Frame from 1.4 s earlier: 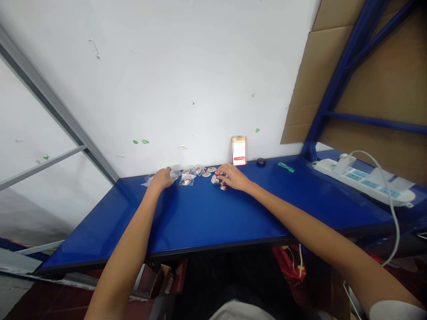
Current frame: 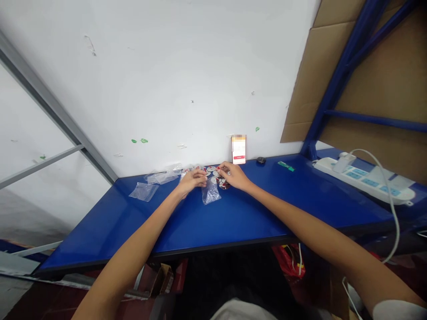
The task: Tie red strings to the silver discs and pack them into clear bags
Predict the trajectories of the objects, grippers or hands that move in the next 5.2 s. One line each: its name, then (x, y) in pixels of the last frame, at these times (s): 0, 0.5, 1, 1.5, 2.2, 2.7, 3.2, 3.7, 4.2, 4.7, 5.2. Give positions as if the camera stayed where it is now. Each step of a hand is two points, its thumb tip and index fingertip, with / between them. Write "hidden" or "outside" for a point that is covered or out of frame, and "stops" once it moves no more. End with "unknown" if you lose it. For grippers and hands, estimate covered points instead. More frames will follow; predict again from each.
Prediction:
clear plastic zip bag: (211, 191) (209, 200) (209, 200) (203, 187) (206, 184) (209, 184) (210, 177) (213, 174) (213, 173) (215, 172) (213, 175)
silver disc with red string: (221, 172) (212, 174) (205, 177) (202, 173) hidden hidden hidden hidden (211, 174) (215, 174) hidden
left hand: (209, 178)/(207, 174) (213, 179)/(214, 171) (208, 176)/(211, 171) (208, 175)/(209, 173) (208, 173)/(213, 173) (209, 173)/(215, 171) (209, 171)/(211, 168) (212, 177)/(216, 171) (210, 179)/(213, 172) stops
right hand: (219, 171)/(218, 171) (214, 175)/(213, 175) (213, 189)/(213, 187) (214, 176)/(214, 178) (215, 173)/(213, 174) (215, 172)/(211, 172) (215, 170)/(210, 170) (217, 168)/(213, 167) (218, 167)/(215, 165) (219, 167)/(216, 164) (216, 171)/(211, 168)

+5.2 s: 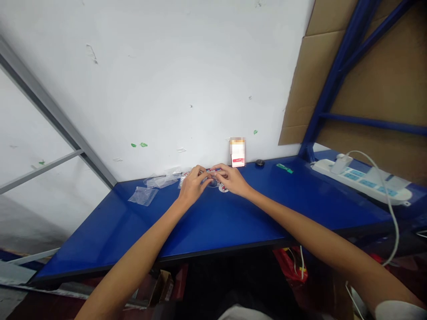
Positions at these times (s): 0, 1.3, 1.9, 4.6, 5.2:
clear plastic zip bag: (212, 178) (210, 169) (217, 167) (216, 186) (213, 183)
left hand: (212, 179)/(213, 177) (200, 168)/(201, 165) (215, 188)/(220, 181) (202, 178)/(205, 180) (203, 182)/(208, 181)
right hand: (215, 174)/(210, 171) (220, 180)/(218, 165) (221, 176)/(221, 166) (221, 168)/(223, 173) (216, 191)/(211, 177)

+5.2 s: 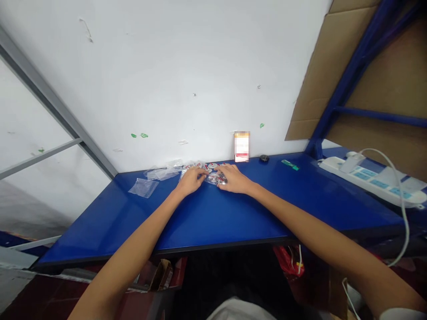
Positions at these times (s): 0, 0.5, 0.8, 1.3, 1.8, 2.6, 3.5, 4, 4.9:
clear plastic zip bag: (215, 178) (218, 182) (218, 182) (218, 182) (218, 182) (219, 180) (226, 177) stops
silver disc with red string: hidden (214, 181) (214, 181) (214, 181) (214, 181) (217, 180) (226, 180) stops
left hand: (205, 176)/(210, 175) (206, 180)/(210, 181) (204, 181)/(208, 184) (205, 180)/(208, 183) (206, 182)/(209, 185) (208, 177)/(213, 173) (211, 179)/(213, 180) (209, 175)/(213, 173) (213, 176)/(214, 172)
right hand: (218, 186)/(213, 171) (217, 179)/(215, 170) (237, 148)/(252, 140) (235, 149)/(248, 144) (227, 152)/(234, 142) (222, 190)/(214, 171) (231, 186)/(220, 171) (230, 188)/(220, 167) (221, 169)/(221, 167)

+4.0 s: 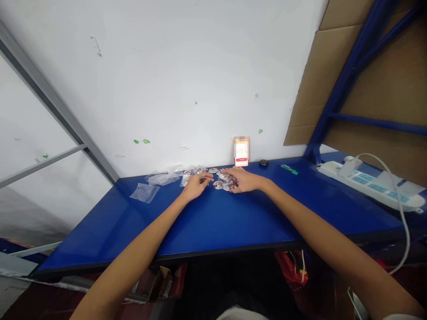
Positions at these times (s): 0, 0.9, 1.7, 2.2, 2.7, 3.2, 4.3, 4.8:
clear plastic zip bag: (227, 181) (228, 183) (219, 184) (218, 185) (218, 181) (217, 181) (191, 179) (194, 178)
silver disc with red string: (227, 184) (225, 184) (217, 185) (216, 187) (216, 182) (213, 182) (190, 181) (190, 181)
left hand: (209, 180)/(214, 178) (214, 180)/(215, 177) (213, 175)/(213, 172) (213, 176)/(214, 176) (211, 174)/(213, 172) (213, 176)/(212, 174) (190, 173)/(190, 171) (199, 174)/(198, 179)
right hand: (231, 193)/(220, 172) (221, 174)/(221, 172) (220, 176)/(218, 173) (218, 177)/(217, 175) (220, 176)/(217, 172) (221, 174)/(218, 176) (223, 172)/(219, 172) (224, 176)/(218, 177)

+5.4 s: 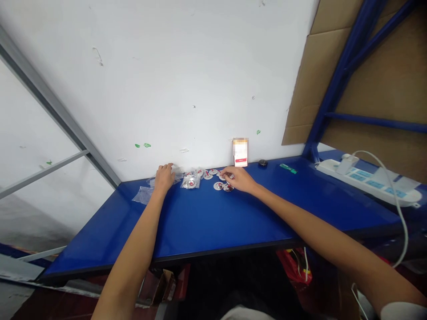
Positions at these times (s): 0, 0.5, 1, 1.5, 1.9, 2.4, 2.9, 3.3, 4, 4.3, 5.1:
clear plastic zip bag: (176, 173) (189, 163) (222, 173) (222, 178) (220, 181) (221, 182) (222, 178) (224, 175) (222, 174) (221, 177) (219, 178)
silver disc with red string: (218, 186) (218, 186) (218, 186) (218, 186) (218, 186) (218, 186) (218, 186) (218, 186) (208, 175) (214, 175) (218, 178)
left hand: (174, 172)/(174, 164) (181, 163)/(181, 163) (218, 172)/(213, 173) (219, 179)/(213, 179) (222, 181)/(216, 184) (224, 185)/(221, 185) (221, 178)/(223, 186) (213, 178)/(215, 179) (207, 170)/(206, 171) (217, 175)/(216, 175) (216, 176)/(214, 179)
right hand: (226, 176)/(220, 177) (224, 173)/(218, 171) (218, 179)/(216, 158) (221, 187)/(217, 165) (222, 192)/(213, 170) (220, 194)/(211, 172) (220, 188)/(218, 175) (226, 179)/(226, 170) (227, 178)/(227, 168) (222, 184)/(223, 173) (221, 185)/(221, 174)

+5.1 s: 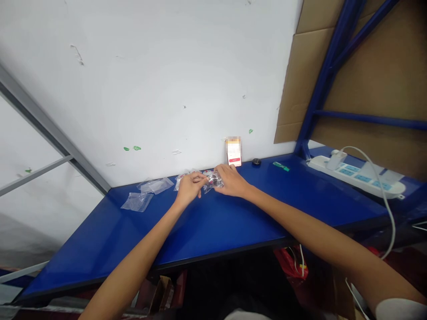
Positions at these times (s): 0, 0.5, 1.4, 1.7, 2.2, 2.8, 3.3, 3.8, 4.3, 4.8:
clear plastic zip bag: (213, 180) (213, 177) (220, 171) (220, 171) (224, 167) (218, 185) (218, 188) (218, 187) (212, 174) (211, 182)
silver disc with red string: (211, 180) (210, 176) hidden hidden (207, 178) (206, 173) (220, 188) (222, 190) (217, 185) (214, 186)
left hand: (209, 178)/(207, 181) (207, 174)/(210, 174) (219, 193)/(221, 186) (220, 194)/(222, 190) (210, 177)/(211, 178) (204, 174)/(201, 168) (206, 176)/(214, 180) (210, 182)/(218, 186) (210, 175)/(206, 172) (205, 174)/(204, 170)
right hand: (214, 186)/(214, 175) (211, 184)/(215, 173) (221, 170)/(217, 171) (219, 173)/(217, 174) (225, 165)/(219, 169) (218, 181)/(214, 195) (218, 183)/(214, 196) (218, 181)/(215, 194) (212, 174)/(215, 176) (212, 174)/(216, 175)

